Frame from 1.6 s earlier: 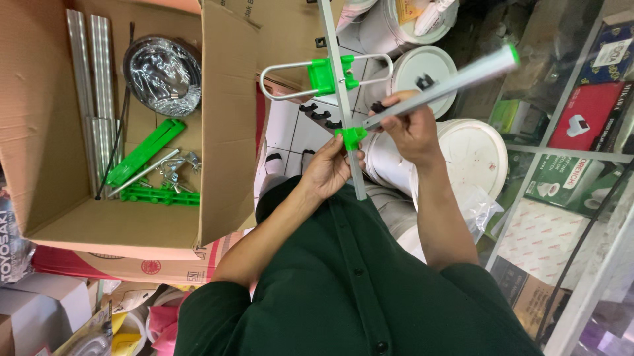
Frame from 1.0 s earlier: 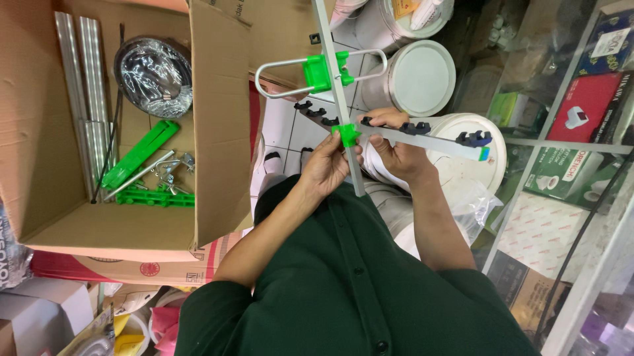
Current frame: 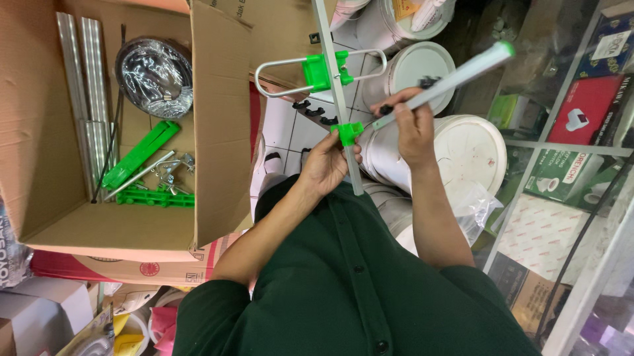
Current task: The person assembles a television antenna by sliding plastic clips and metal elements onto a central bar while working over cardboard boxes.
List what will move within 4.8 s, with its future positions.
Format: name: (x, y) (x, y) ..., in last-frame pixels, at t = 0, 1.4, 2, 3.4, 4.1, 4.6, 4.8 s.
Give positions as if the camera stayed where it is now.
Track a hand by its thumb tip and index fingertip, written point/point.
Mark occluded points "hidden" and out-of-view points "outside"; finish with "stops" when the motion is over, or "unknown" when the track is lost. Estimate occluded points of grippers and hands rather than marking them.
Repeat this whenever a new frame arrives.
aluminium arm with black clips and green end cap: (441, 87) (383, 76) (388, 61) (428, 98) (430, 109) (422, 119) (422, 110)
right hand: (400, 106)/(394, 104) (370, 115)/(368, 116) (372, 94)/(364, 98) (371, 109)/(383, 104) (382, 117)/(382, 109) (373, 123)/(376, 114) (374, 120)/(375, 113)

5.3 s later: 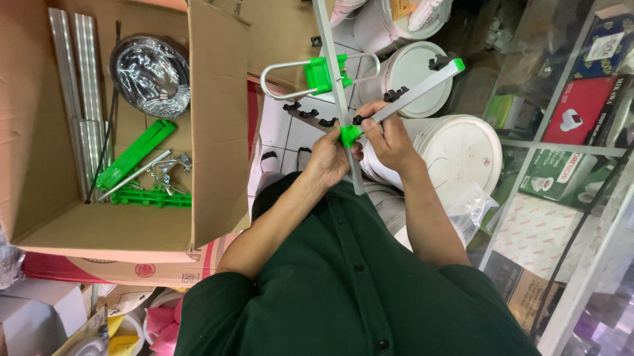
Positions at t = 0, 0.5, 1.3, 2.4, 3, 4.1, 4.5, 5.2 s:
antenna boom with green fittings and metal loop: (334, 74) (333, 74) (338, 73) (335, 74) (338, 70) (349, 98) (338, 107) (335, 105)
aluminium arm with black clips and green end cap: (411, 95) (412, 93) (407, 94) (386, 92) (361, 102) (417, 102) (410, 112) (407, 109)
left hand: (335, 120)/(352, 127) (336, 120)/(353, 125) (338, 119)/(353, 124) (336, 129)/(353, 136) (342, 131)/(353, 140) (335, 153)/(343, 146) (322, 165)/(330, 159) (314, 161)/(328, 155)
right hand: (367, 121)/(368, 116) (374, 113)/(374, 108) (354, 131)/(363, 132) (369, 139)/(359, 148) (375, 147)/(361, 123) (377, 166)/(385, 147) (360, 163)/(351, 162) (357, 159)/(347, 164)

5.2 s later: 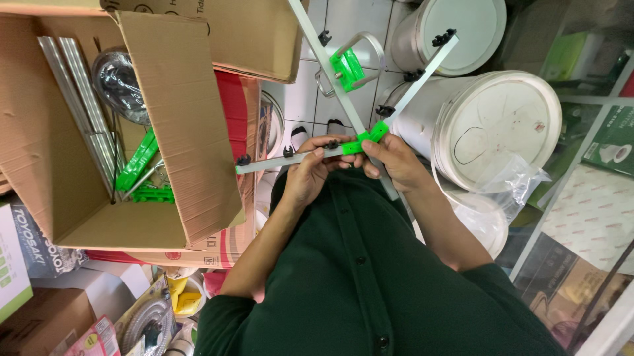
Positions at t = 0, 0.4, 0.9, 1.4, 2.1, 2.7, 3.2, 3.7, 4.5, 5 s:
antenna boom with green fittings and metal loop: (337, 85) (339, 81) (342, 82) (340, 83) (346, 86) (344, 85) (342, 83) (337, 82) (334, 76) (347, 66)
aluminium arm with black clips and green end cap: (421, 79) (422, 78) (427, 76) (427, 76) (435, 85) (428, 83) (428, 82) (428, 85) (423, 81) (429, 78)
left hand: (317, 150)/(333, 141) (318, 147)/(331, 139) (323, 145)/(333, 136) (323, 145)/(336, 134) (325, 143)/(332, 147) (342, 147)/(344, 150) (344, 149)/(345, 149) (338, 147)/(340, 150) (339, 142)/(343, 147) (363, 143)/(361, 129)
right hand: (367, 143)/(357, 148) (368, 140)/(358, 149) (366, 140)/(353, 144) (365, 142)/(355, 146) (381, 130)/(359, 139) (371, 149)/(364, 153) (368, 147)/(365, 152) (381, 137)/(373, 135) (376, 129)/(374, 130) (388, 123)/(385, 122)

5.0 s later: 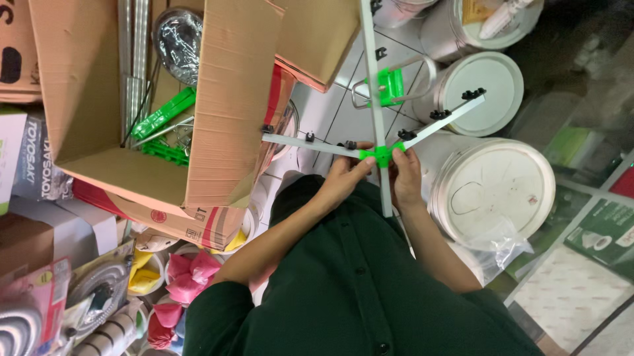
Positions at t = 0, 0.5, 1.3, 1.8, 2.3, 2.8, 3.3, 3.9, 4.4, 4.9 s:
antenna boom with green fittings and metal loop: (374, 89) (376, 75) (362, 98) (331, 109) (314, 103) (347, 116) (315, 115) (318, 122) stops
aluminium arm with black clips and green end cap: (444, 122) (439, 109) (414, 149) (392, 163) (371, 157) (356, 158) hidden hidden hidden hidden
left hand: (369, 162)/(370, 150) (388, 153)/(388, 153) (354, 174)/(355, 169) (329, 192)/(327, 190) (309, 186)/(303, 179) (341, 189)/(326, 186) (316, 198)/(303, 192) (314, 204)/(304, 194) (317, 204)/(306, 190) (319, 200)/(308, 185)
right hand: (396, 151)/(394, 149) (406, 140)/(399, 139) (373, 172)/(361, 164) (347, 190)/(339, 179) (324, 186)/(313, 183) (350, 181)/(333, 182) (324, 181)/(315, 195) (315, 192)/(312, 192) (319, 193)/(315, 194) (320, 192)/(317, 196)

